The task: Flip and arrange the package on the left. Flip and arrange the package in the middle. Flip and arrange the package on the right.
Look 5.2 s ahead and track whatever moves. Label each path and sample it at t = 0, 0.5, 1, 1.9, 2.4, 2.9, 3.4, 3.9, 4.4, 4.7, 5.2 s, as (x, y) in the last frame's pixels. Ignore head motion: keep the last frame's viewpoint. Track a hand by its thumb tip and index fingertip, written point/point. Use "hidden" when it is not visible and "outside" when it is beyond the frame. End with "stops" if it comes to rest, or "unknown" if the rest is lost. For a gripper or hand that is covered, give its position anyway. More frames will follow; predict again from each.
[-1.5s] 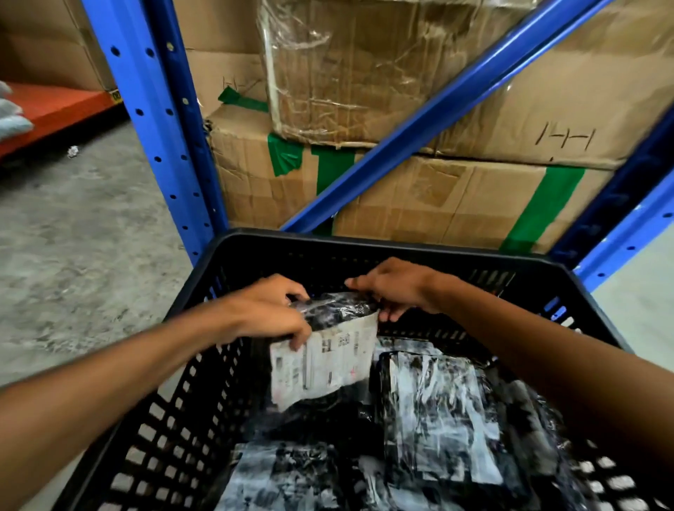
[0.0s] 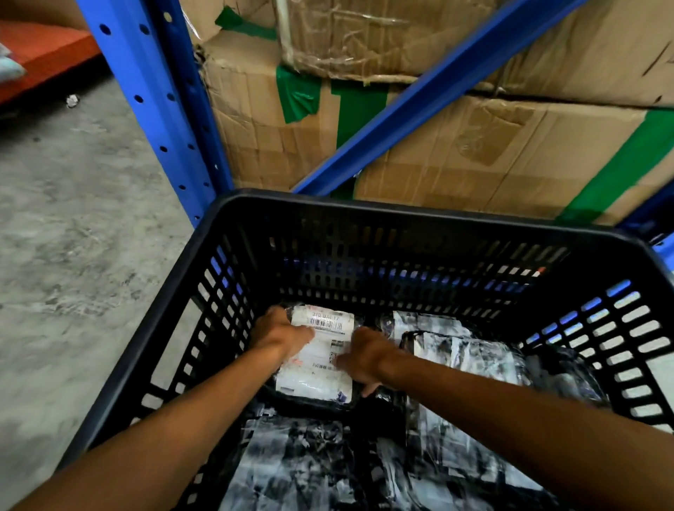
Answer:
small black wrapped package with white label: (316, 356) (311, 358) (303, 371) hidden hidden hidden hidden hidden hidden hidden hidden
black wrapped package with barcode label: (293, 466) (293, 466) outside (327, 391) (321, 359) (314, 341) (322, 348) (294, 410) stops
black wrapped package with stained label: (469, 406) (469, 406) (469, 406) (469, 406) (469, 406) (469, 406) (469, 406) (473, 418) (440, 381) (419, 347) (396, 335)
left hand: (313, 330)/(291, 321) (304, 348)/(299, 322) outside/(287, 468) (327, 329)/(325, 286) (325, 288)/(306, 281) (306, 319)/(295, 297) (321, 313)/(311, 274) (444, 384)/(446, 373) (450, 412)/(452, 379) (394, 368)/(404, 328) (374, 329)/(383, 259)
right hand: (334, 361)/(352, 353) (337, 379)/(343, 358) outside/(298, 467) (398, 327)/(381, 284) (363, 317)/(357, 307) (336, 322)/(355, 308) (348, 313)/(362, 311) (458, 367)/(481, 343) (421, 261)/(458, 291) (473, 262)/(457, 286) (476, 279)/(479, 298)

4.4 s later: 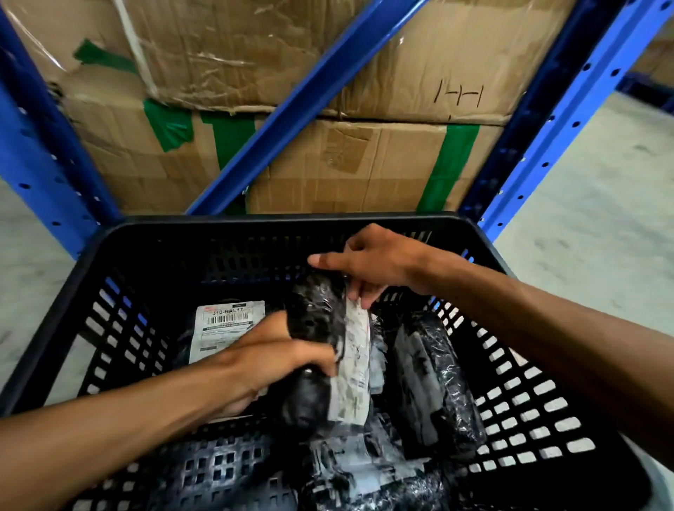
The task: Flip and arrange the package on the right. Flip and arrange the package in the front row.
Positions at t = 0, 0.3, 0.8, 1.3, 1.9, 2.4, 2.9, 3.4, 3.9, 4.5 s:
black wrapped package with stained label: (330, 353) (310, 329) (284, 324) (275, 353) (265, 327) (228, 336) stops
black wrapped package with QR code label: (377, 353) (377, 353) (377, 353) (377, 353) (377, 353) (377, 353) (377, 353) (348, 328) (360, 330) (385, 332)
left hand: (337, 374)/(339, 348) (280, 347)/(296, 316) (264, 320)/(271, 261) (248, 333)/(285, 275) (250, 300)/(252, 323) (221, 334)/(203, 316) (305, 310)/(307, 287) (365, 362)/(340, 328) (360, 332)/(345, 327) (354, 345)/(349, 340)
right hand: (306, 258)/(342, 278) (346, 252)/(347, 276) (343, 264)/(357, 280) (291, 274)/(282, 244) (307, 299)/(295, 316) (252, 340)/(271, 353) (353, 315)/(363, 322) (360, 299)/(366, 323) (356, 274)/(358, 308) (366, 282)/(378, 300)

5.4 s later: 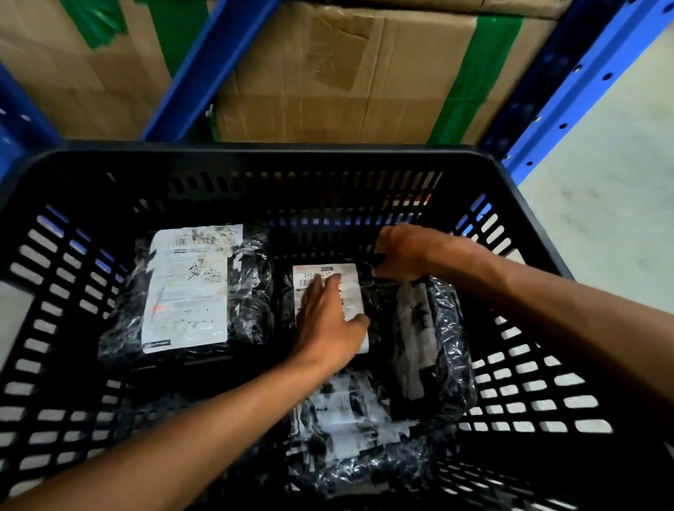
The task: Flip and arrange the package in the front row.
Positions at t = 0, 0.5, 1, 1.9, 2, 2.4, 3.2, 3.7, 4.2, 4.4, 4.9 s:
black wrapped package with QR code label: (329, 309) (306, 348) (306, 348) (306, 348) (306, 348) hidden hidden hidden hidden hidden hidden
black wrapped package with faded label: (430, 342) (432, 351) (376, 286) (406, 296) (406, 285) (341, 298) (329, 309) (329, 309) hidden hidden hidden
black wrapped package with wide white label: (356, 437) (356, 437) (356, 437) (356, 437) (356, 437) (356, 437) (352, 434) (355, 375) (367, 284) (349, 278) (340, 287)
left hand: (362, 314)/(339, 271) (453, 348)/(408, 312) (348, 272)/(350, 259) (317, 250)/(305, 260) (350, 279)/(330, 297) (327, 307)/(281, 274) (327, 472)/(340, 414) (331, 395)/(326, 314) (342, 261)/(314, 219) (323, 245)/(283, 205) (315, 277)/(293, 245)
right hand: (373, 267)/(375, 252) (403, 292)/(411, 269) (393, 165)/(408, 192) (412, 251)/(423, 246) (417, 253)/(421, 269) (358, 299)/(375, 324) (368, 489)/(345, 443) (387, 368)/(366, 319) (389, 238)/(385, 238) (366, 234)/(369, 247) (343, 256)/(355, 266)

